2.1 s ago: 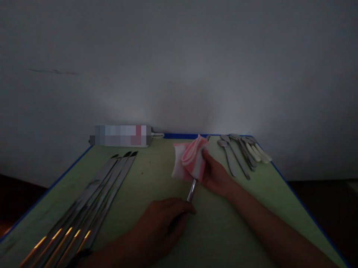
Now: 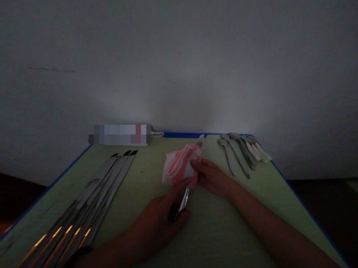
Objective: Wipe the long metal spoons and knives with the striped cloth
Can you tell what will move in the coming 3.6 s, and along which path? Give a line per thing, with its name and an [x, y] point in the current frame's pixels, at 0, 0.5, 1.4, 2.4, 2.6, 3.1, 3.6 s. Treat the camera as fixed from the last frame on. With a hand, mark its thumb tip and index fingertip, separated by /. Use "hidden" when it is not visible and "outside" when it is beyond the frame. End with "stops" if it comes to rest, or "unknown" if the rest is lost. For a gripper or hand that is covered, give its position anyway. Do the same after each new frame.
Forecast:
pink and white striped cloth: [182, 165] [182, 165] [187, 161] stops
right hand: [193, 162]/[185, 163] [196, 156]/[187, 160] [197, 156]/[190, 154] stops

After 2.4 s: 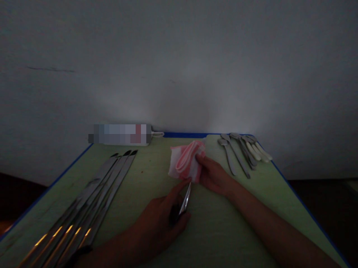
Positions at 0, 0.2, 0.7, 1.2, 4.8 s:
silver table knife: [190, 183] [190, 183] [190, 184] [190, 184] [173, 174]
left hand: [186, 214]/[191, 180] [185, 214]/[190, 180] [185, 215]/[190, 180] [186, 215]/[191, 180] [178, 200]/[182, 207]

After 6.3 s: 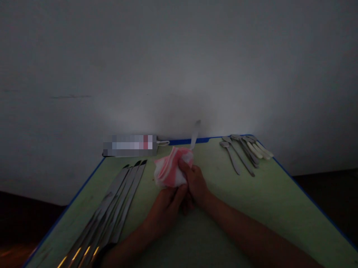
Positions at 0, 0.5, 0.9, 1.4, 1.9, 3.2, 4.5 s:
pink and white striped cloth: [172, 167] [172, 169] [179, 167] [185, 162] [201, 153] hidden [192, 172]
silver table knife: [190, 155] [188, 159] [189, 171] [192, 175] [200, 176] [198, 173] [174, 162]
left hand: [188, 185]/[191, 208] [189, 189]/[188, 216] [191, 200]/[190, 217] [188, 200]/[188, 199] [193, 206]/[193, 205] [192, 193]/[194, 207] [178, 182]/[182, 193]
right hand: [181, 162]/[183, 176] [179, 163]/[183, 175] [187, 157]/[185, 165] [194, 153]/[191, 163] [209, 143]/[202, 148] unknown

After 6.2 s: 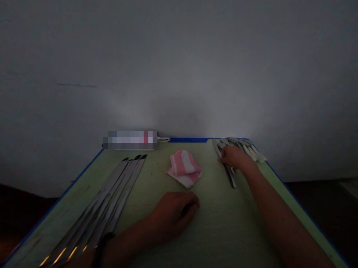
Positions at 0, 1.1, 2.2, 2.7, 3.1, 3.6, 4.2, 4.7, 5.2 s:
pink and white striped cloth: [184, 168] [174, 169] [174, 168] [174, 169] [183, 156] [186, 155] [190, 153] [193, 152] [197, 149]
silver table knife: [96, 208] hidden [116, 202] [107, 202] [140, 176] [127, 195] [141, 186] [154, 193] [162, 181]
right hand: [221, 160]/[222, 160] [177, 173]/[182, 177] [178, 174]/[183, 177] [176, 174]/[183, 176] [184, 163]/[190, 163] [187, 160]/[194, 161] [191, 156]/[196, 158] [194, 155]/[196, 158] [198, 151]/[198, 154]

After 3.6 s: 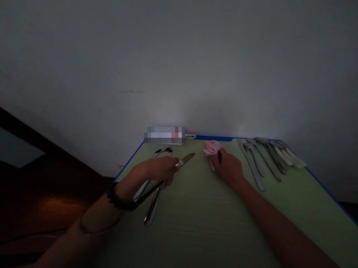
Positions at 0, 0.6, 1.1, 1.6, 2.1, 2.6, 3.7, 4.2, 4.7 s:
pink and white striped cloth: [211, 150] [216, 149] [219, 149] [223, 146] [219, 148] [221, 143] [222, 143] [218, 150] [224, 151]
silver table knife: [165, 177] [175, 172] [184, 180] [191, 171] [202, 168] [206, 161] [203, 162] [208, 166] [209, 166]
left hand: [180, 172]/[178, 176] [185, 163]/[183, 168] [183, 188]/[177, 184] [190, 182]/[187, 180] [201, 177]/[203, 179] [200, 173]/[202, 167] [202, 173]/[204, 179] [206, 179]/[206, 187] [206, 178]/[206, 187]
right hand: [212, 155]/[218, 158] [217, 152]/[220, 155] [219, 151]/[221, 155] [224, 148]/[224, 151] [225, 147]/[222, 149] [226, 144]/[221, 145] [241, 142]/[238, 144] [219, 151]/[220, 149] [228, 149]/[224, 150]

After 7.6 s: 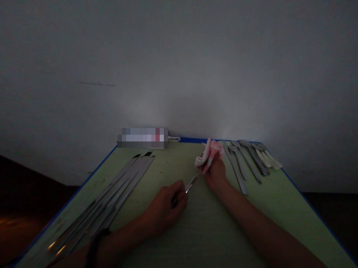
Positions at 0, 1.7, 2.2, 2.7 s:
pink and white striped cloth: [209, 154] [200, 156] stops
left hand: [186, 196]/[178, 202] [176, 176]/[173, 172] [188, 197]/[186, 198] [188, 190]/[189, 186]
right hand: [216, 148]/[207, 155] [207, 147]/[198, 154] unknown

